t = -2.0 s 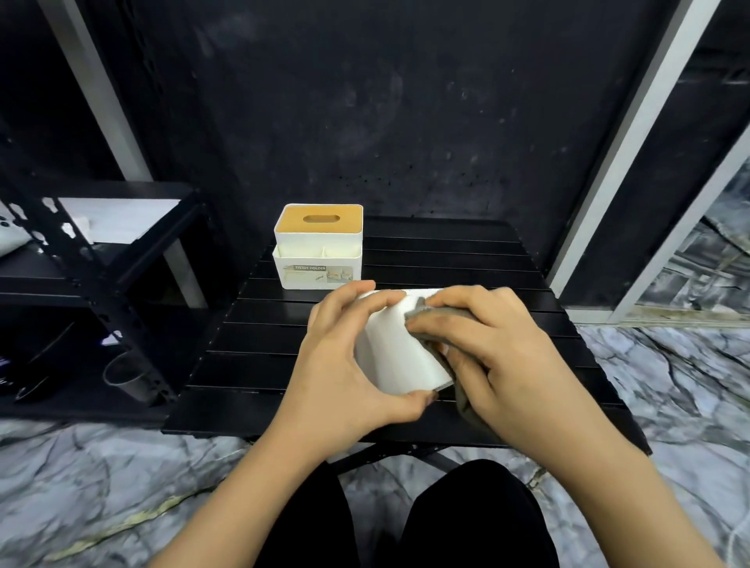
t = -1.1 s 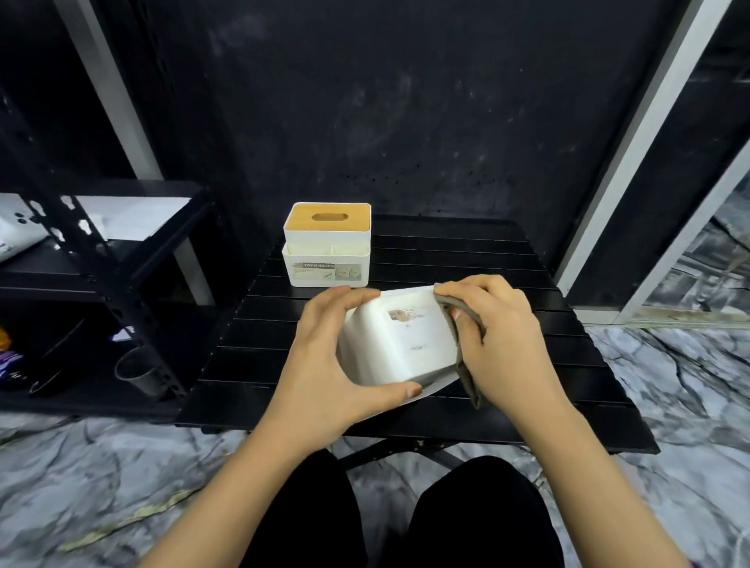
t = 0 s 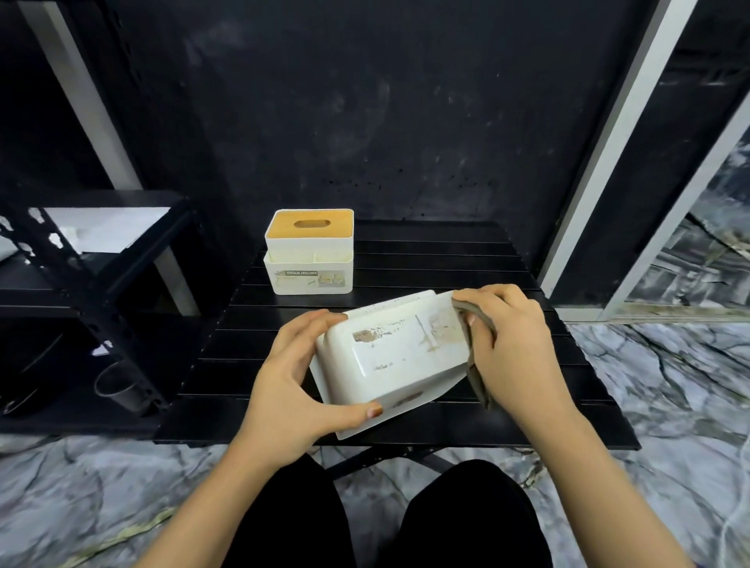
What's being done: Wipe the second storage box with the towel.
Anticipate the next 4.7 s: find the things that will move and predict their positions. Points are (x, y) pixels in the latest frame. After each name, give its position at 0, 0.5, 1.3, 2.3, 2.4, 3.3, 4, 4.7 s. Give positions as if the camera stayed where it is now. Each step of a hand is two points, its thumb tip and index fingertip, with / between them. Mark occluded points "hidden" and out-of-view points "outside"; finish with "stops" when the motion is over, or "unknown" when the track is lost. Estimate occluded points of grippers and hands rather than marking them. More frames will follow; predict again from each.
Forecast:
white storage box with wooden lid: (395, 361) (395, 358) (391, 352) (354, 355) (353, 356) (369, 362) (375, 355) (382, 358)
gray-brown towel: (475, 357) (389, 324) (475, 353) (417, 379) (422, 374) (430, 406) (403, 405) (447, 388)
left hand: (379, 414)/(358, 317) (403, 418)/(376, 314) (356, 385)/(342, 296) (356, 342)/(319, 263) (356, 338)/(323, 265) (361, 348)/(363, 303) (369, 357)/(367, 303) (372, 352)/(370, 306)
right hand: (477, 310)/(453, 293) (405, 351)/(370, 322) (465, 305)/(443, 291) (414, 348)/(392, 325) (420, 332)/(399, 310) (411, 374)/(395, 347) (394, 388)/(368, 383) (431, 355)/(402, 343)

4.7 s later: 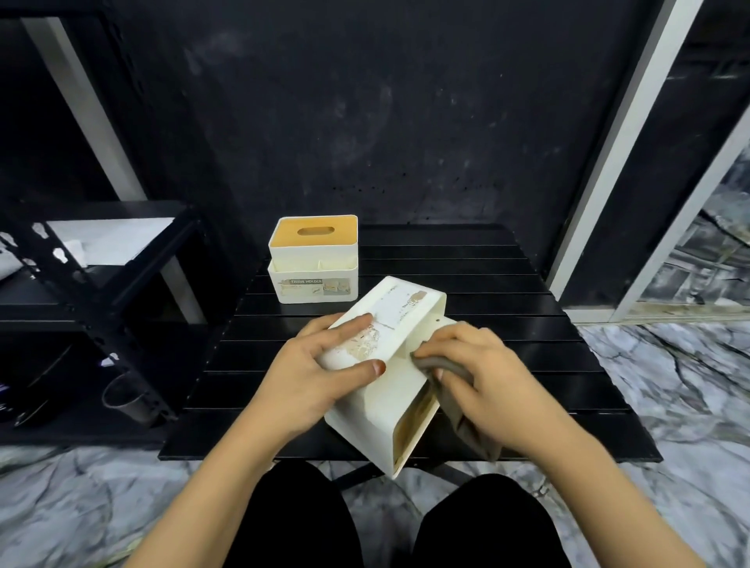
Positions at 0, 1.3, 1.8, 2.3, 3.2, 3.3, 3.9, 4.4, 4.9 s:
white storage box with wooden lid: (389, 371) (387, 371) (386, 371) (389, 372) (386, 371) (386, 370) (387, 372) (385, 376) (375, 377)
gray-brown towel: (457, 402) (468, 379) (457, 387) (434, 420) (461, 373) (463, 363) (440, 409) (412, 440) (456, 487)
left hand: (379, 365)/(376, 318) (384, 368)/(376, 319) (385, 366)/(375, 318) (391, 370)/(375, 317) (394, 361)/(375, 314) (393, 360)/(374, 314) (382, 366)/(374, 315) (385, 365)/(364, 317) (383, 356)/(355, 333)
right hand: (440, 367)/(409, 355) (438, 341)/(414, 325) (427, 342)/(412, 329) (410, 376)/(399, 363) (432, 329)/(416, 317) (436, 317)/(421, 305) (412, 367)/(399, 357) (395, 428)/(380, 425) (437, 440)/(422, 425)

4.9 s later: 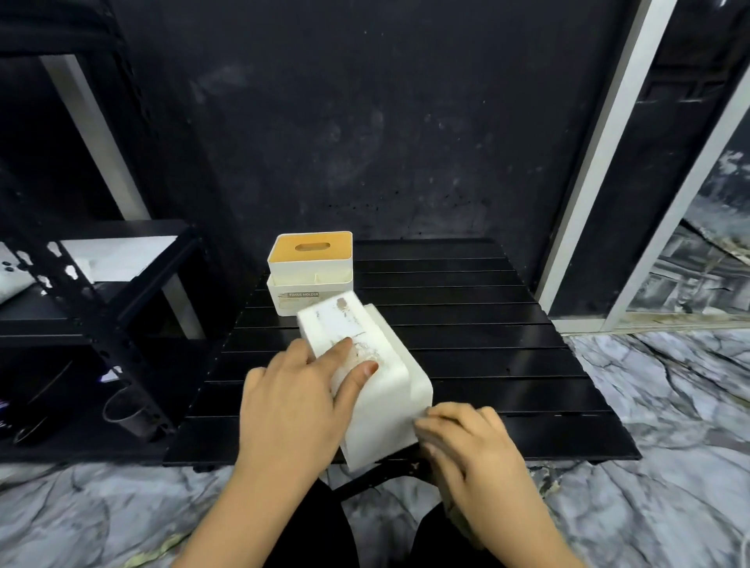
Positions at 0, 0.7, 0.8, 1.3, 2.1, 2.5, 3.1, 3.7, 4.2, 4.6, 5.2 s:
white storage box with wooden lid: (367, 378) (354, 400) (353, 401) (369, 374) (372, 392) (367, 388) (367, 385) stops
gray-brown towel: (443, 480) (437, 415) (438, 415) (445, 406) (449, 457) (441, 456) (442, 384) (432, 388) (432, 380) (433, 374) (420, 358)
left hand: (373, 358)/(349, 340) (334, 337)/(318, 315) (323, 335)/(323, 324) (332, 381)/(313, 354) (332, 448)/(312, 416) (329, 449)/(314, 417) (356, 367)/(316, 330) (365, 364)/(316, 321) (364, 363)/(319, 321) (360, 364)/(318, 319) (357, 364)/(314, 319)
right hand: (425, 437)/(412, 424) (424, 366)/(425, 341) (422, 365)/(425, 341) (430, 375)/(434, 345) (431, 435)/(433, 405) (423, 434)/(422, 404) (429, 362)/(419, 331) (409, 368)/(390, 358) (407, 350)/(390, 343) (404, 341)/(388, 335) (403, 337)/(386, 332)

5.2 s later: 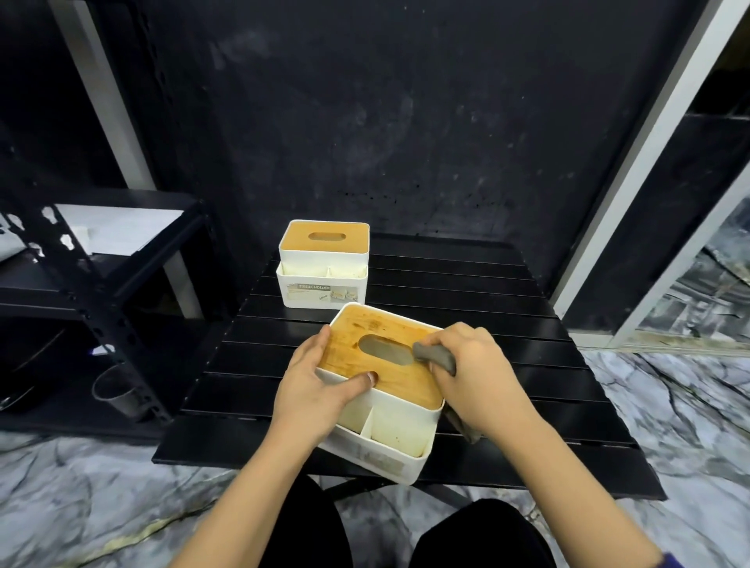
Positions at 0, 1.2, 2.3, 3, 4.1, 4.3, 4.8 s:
white storage box with wooden lid: (381, 391) (363, 390) (367, 389) (369, 391) (377, 388) (377, 388) (387, 390)
gray-brown towel: (443, 372) (440, 443) (430, 405) (429, 404) (448, 415) (450, 421) (449, 375)
left hand: (373, 372)/(328, 317) (379, 388)/(321, 320) (379, 401)/(333, 320) (378, 408)/(340, 323) (370, 376)/(331, 323) (390, 403)/(331, 326) (380, 405)/(345, 323)
right hand: (426, 348)/(408, 341) (411, 400)/(392, 385) (407, 389)/(385, 374) (405, 396)/(386, 378) (431, 367)/(408, 361) (429, 379)/(404, 372) (434, 370)/(411, 358)

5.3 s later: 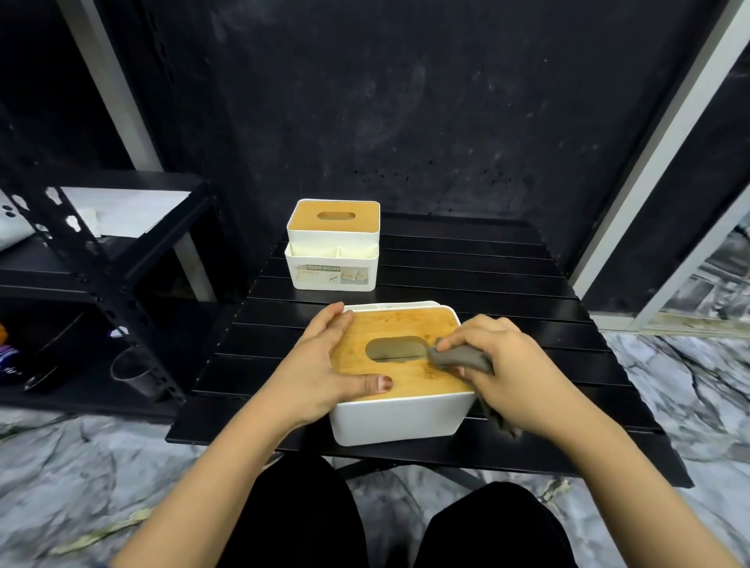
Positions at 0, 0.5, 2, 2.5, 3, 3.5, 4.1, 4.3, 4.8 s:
gray-brown towel: (469, 369) (457, 328) (445, 380) (464, 396) (444, 330) (450, 372) (438, 389) (463, 361) (486, 366)
left hand: (391, 385)/(357, 304) (402, 395)/(356, 308) (420, 395)/(361, 308) (416, 396)/(361, 306) (407, 397)/(364, 309) (367, 342)/(365, 318) (392, 377)/(356, 314) (391, 373)/(359, 311) (384, 363)/(372, 304)
right hand: (453, 364)/(428, 350) (434, 320)/(417, 312) (432, 377)/(405, 372) (443, 395)/(418, 387) (411, 318)/(395, 312) (431, 327)/(411, 322) (414, 355)/(389, 345) (445, 326)/(425, 319) (462, 332)/(439, 327)

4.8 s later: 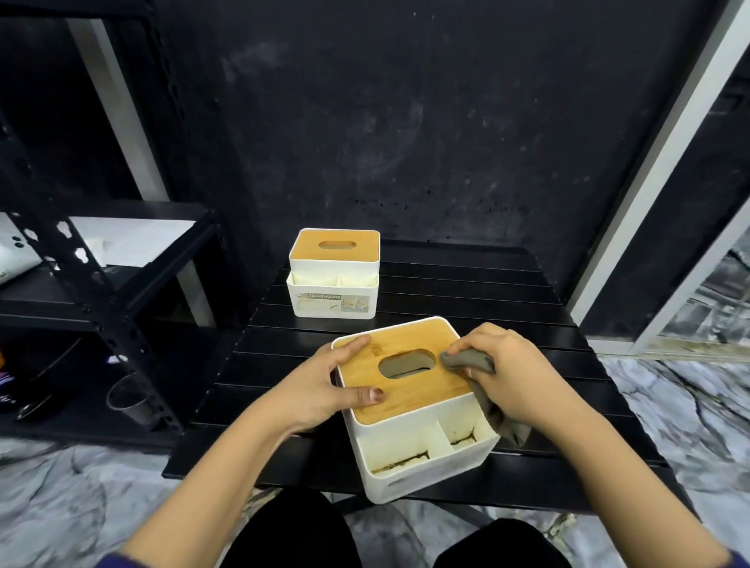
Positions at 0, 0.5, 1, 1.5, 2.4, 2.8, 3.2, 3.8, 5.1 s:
white storage box with wooden lid: (414, 408) (426, 403) (426, 404) (428, 406) (430, 407) (433, 409) (444, 384) (471, 302) (479, 279)
gray-brown towel: (487, 396) (496, 397) (508, 414) (539, 431) (510, 438) (528, 452) stops
left hand: (385, 396)/(373, 335) (389, 378)/(390, 336) (393, 375)/(381, 332) (393, 375)/(383, 332) (388, 367)/(385, 337) (397, 464)/(383, 373) (407, 434)/(394, 356) (445, 329)/(434, 277) (457, 298)/(443, 255)
right hand: (462, 364)/(440, 358) (473, 361)/(451, 351) (479, 391)/(460, 382) (537, 411)/(519, 390) (516, 419)/(522, 379) (472, 462)/(488, 386) (488, 433)/(500, 365) (506, 337)/(516, 292) (510, 303)/(523, 266)

